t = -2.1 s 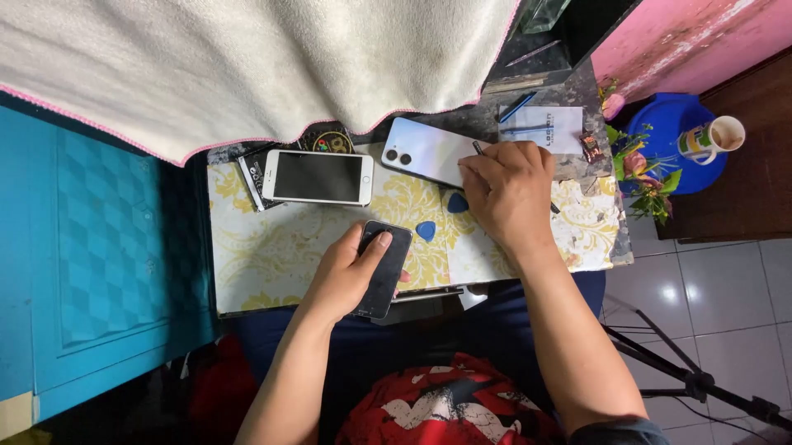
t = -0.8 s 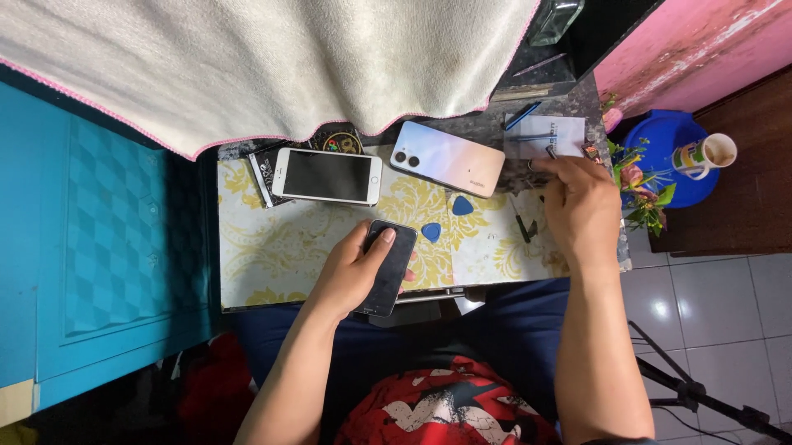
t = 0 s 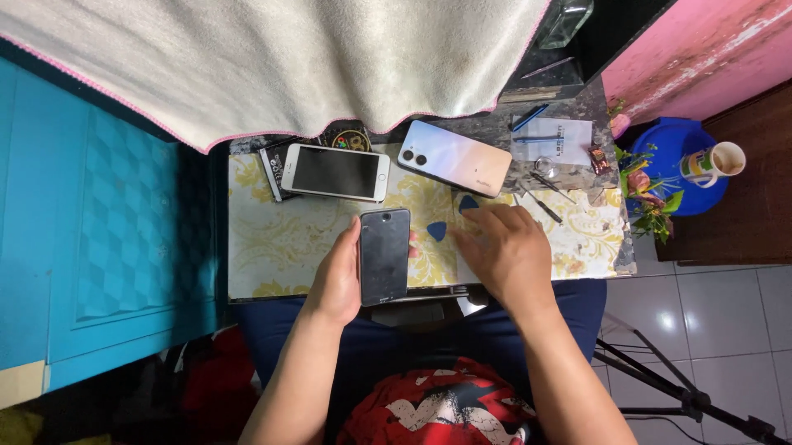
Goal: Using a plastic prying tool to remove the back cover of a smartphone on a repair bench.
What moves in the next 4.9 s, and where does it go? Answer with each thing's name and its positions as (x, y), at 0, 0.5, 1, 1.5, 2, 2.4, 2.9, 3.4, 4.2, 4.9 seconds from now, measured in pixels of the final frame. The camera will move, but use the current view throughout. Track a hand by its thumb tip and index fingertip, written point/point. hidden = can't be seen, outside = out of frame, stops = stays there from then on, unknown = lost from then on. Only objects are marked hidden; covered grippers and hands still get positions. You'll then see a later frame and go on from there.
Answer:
blue plastic prying pick: (437, 230) (436, 231) (437, 235) (418, 243) (418, 244) (430, 235) (423, 231) (420, 240) stops
left hand: (359, 213)/(400, 215) (341, 219)/(403, 209) (356, 239)/(377, 214) (400, 233)/(402, 238) (398, 238)/(402, 235) (415, 243)/(417, 237) (403, 230)/(405, 225) (390, 218)/(390, 226) (385, 217)/(386, 228) (395, 217)/(394, 227)
right hand: (457, 231)/(463, 216) (440, 243)/(442, 222) (434, 239)/(427, 239) (415, 244)/(421, 242) (416, 244)/(422, 244) (431, 234)/(433, 238) (424, 225)/(429, 233) (422, 237)/(433, 250) (420, 247)/(426, 250) (424, 239)/(430, 246)

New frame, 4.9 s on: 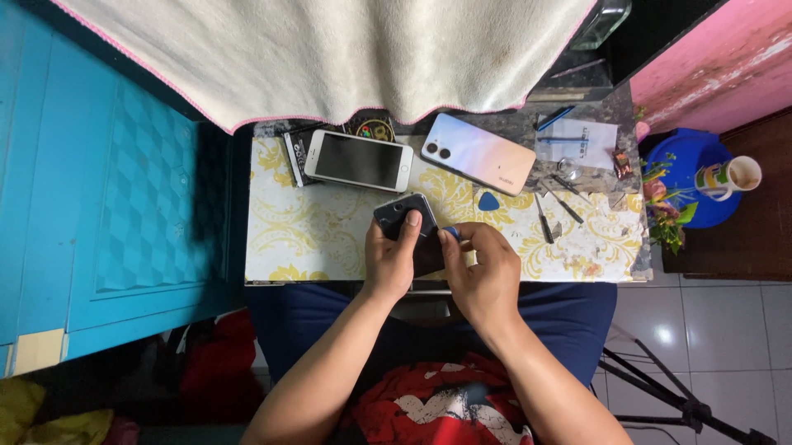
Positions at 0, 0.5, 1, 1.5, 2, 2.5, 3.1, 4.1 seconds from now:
black smartphone: (412, 234) (415, 236) (423, 238) (425, 243) (429, 246) (435, 243) (448, 232) (438, 263)
blue plastic prying pick: (449, 232) (451, 217) (457, 204) (472, 198) (454, 217) (468, 213) (486, 221) (484, 234)
left hand: (419, 208)/(416, 219) (430, 212)/(423, 219) (436, 215)/(433, 211) (442, 219)/(448, 210) (412, 226)/(441, 209) (419, 231)/(457, 215) (425, 239)/(466, 219) (418, 242)/(467, 255)
right hand: (447, 231)/(453, 239) (447, 214)/(447, 223) (451, 201)/(450, 210) (464, 195)/(463, 198) (460, 217)/(458, 219) (475, 212)/(471, 216) (485, 220)/(484, 217) (484, 238)/(474, 231)

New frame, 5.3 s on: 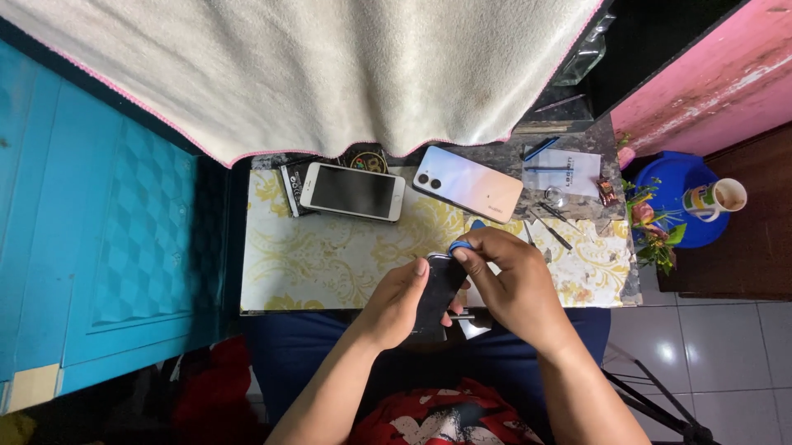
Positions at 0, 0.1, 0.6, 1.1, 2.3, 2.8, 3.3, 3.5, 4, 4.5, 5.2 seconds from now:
black smartphone: (437, 294) (437, 295) (442, 293) (435, 297) (432, 305) (437, 306) (422, 267) (416, 250) (405, 248) (403, 250) (413, 258)
blue plastic prying pick: (460, 247) (460, 247) (467, 244) (463, 251) (451, 253) (451, 250) (475, 228) (476, 225) (469, 239) (470, 240) (469, 251)
left hand: (428, 256)/(466, 284) (431, 253)/(466, 289) (436, 258)/(471, 287) (428, 264)/(469, 293) (431, 265)/(470, 275) (435, 265)/(466, 308) (368, 220)/(426, 241) (389, 249)/(396, 226) (397, 243)/(389, 224) (419, 250)/(404, 225) (435, 264)/(427, 239)
right hand: (459, 250)/(454, 258) (456, 251)/(450, 259) (461, 248)/(459, 256) (460, 254)/(456, 263) (447, 252)/(445, 260) (446, 261)/(438, 273) (473, 234)/(468, 235) (474, 227)/(468, 229) (467, 242)/(461, 249) (464, 240)/(459, 248) (465, 252)/(463, 248)

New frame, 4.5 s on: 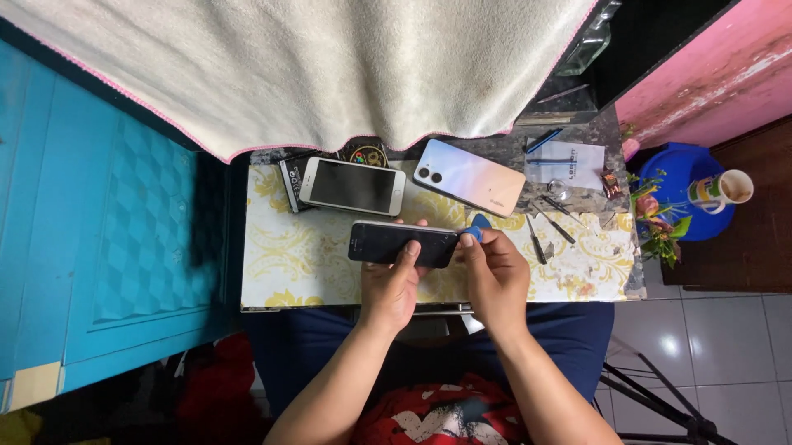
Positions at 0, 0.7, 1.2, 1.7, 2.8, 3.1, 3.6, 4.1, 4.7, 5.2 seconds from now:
black smartphone: (403, 245) (414, 252) (417, 252) (420, 253) (426, 251) (425, 250) (427, 251) (423, 251) (424, 257) (425, 258)
blue plastic prying pick: (471, 234) (470, 245) (473, 244) (467, 241) (468, 244) (470, 243) (472, 239) (458, 230) (458, 238) (456, 240)
left hand: (419, 245)/(404, 220) (436, 259)/(427, 233) (432, 260)/(424, 233) (440, 261)/(430, 232) (447, 259)/(433, 239) (444, 255)/(433, 239) (446, 257)/(441, 241) (448, 256)/(446, 239) (440, 252)/(437, 250) (447, 254)/(445, 256)
right hand: (465, 234)/(460, 242) (466, 246)/(464, 242) (463, 249)/(463, 246) (462, 245)/(463, 254) (474, 248)/(475, 242) (469, 249)/(470, 237) (469, 242)/(468, 250) (456, 231)/(455, 241) (451, 239)/(455, 252) (449, 240)/(451, 249)

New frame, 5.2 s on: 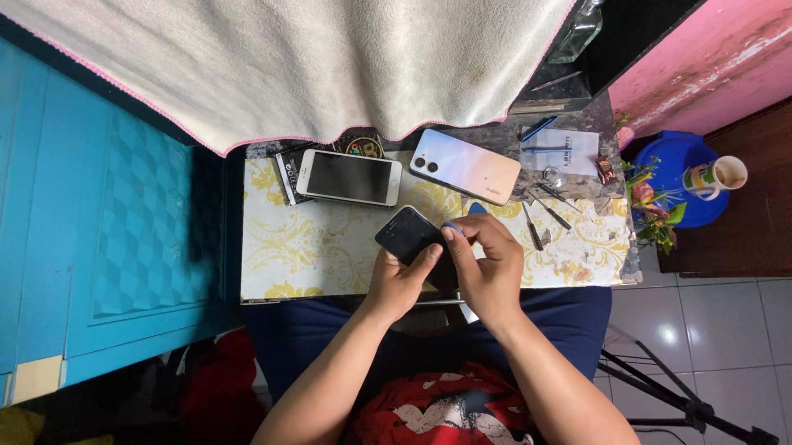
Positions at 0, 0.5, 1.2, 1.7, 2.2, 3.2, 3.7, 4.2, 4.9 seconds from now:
black smartphone: (422, 247) (422, 250) (415, 243) (395, 239) (391, 238) (391, 236) (410, 234) stops
blue plastic prying pick: (452, 227) (445, 218) (447, 232) (443, 249) (428, 252) (436, 227) (440, 216) (430, 213) (433, 203)
left hand: (444, 243)/(442, 245) (442, 242)/(442, 240) (440, 233)/(434, 236) (421, 237)/(363, 205) (410, 235)/(363, 214) (410, 232)/(372, 223) (426, 235)/(392, 222) (429, 235)/(397, 216) (429, 237)/(398, 216)
right hand: (445, 227)/(447, 237) (443, 219)/(448, 233) (443, 234)/(449, 242) (437, 251)/(443, 257) (425, 252)/(431, 254) (429, 244)/(428, 240) (435, 220)/(436, 222) (428, 210)/(431, 215) (427, 206)/(435, 213)

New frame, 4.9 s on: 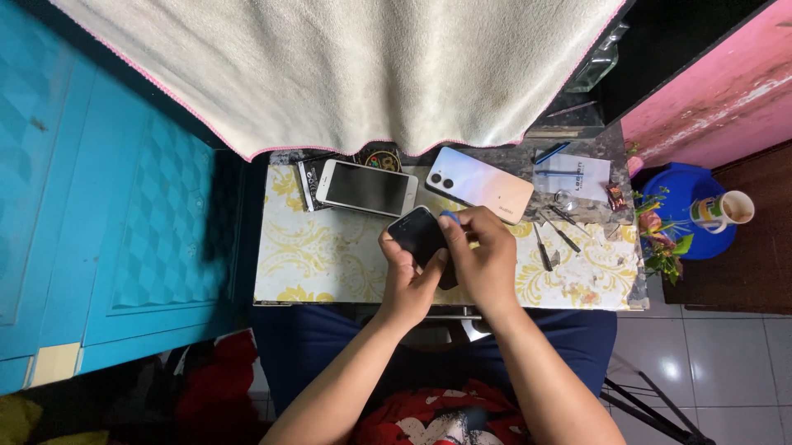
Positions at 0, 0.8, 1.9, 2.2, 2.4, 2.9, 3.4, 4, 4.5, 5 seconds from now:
black smartphone: (427, 245) (417, 233) (433, 249) (432, 245) (430, 246) (422, 242) (386, 238) (387, 250) (400, 248) (398, 242)
blue plastic prying pick: (449, 218) (487, 257) (477, 251) (471, 254) (468, 256) (491, 237) (460, 254) (444, 270) (450, 258) (448, 256)
left hand: (443, 250)/(413, 228) (416, 236)/(402, 227) (437, 261)/(429, 251) (428, 257)/(420, 247) (432, 258)/(421, 247) (414, 252)/(389, 238) (402, 233)/(368, 215) (412, 250)/(368, 239) (429, 249)/(384, 241) (424, 240)/(385, 229)
right hand: (443, 220)/(450, 227) (482, 252)/(477, 255) (474, 250)/(473, 250) (469, 251)/(469, 251) (466, 254)/(466, 254) (489, 240)/(479, 245) (458, 257)/(454, 250) (445, 268)/(444, 270) (456, 256)/(453, 254) (443, 254)/(449, 252)

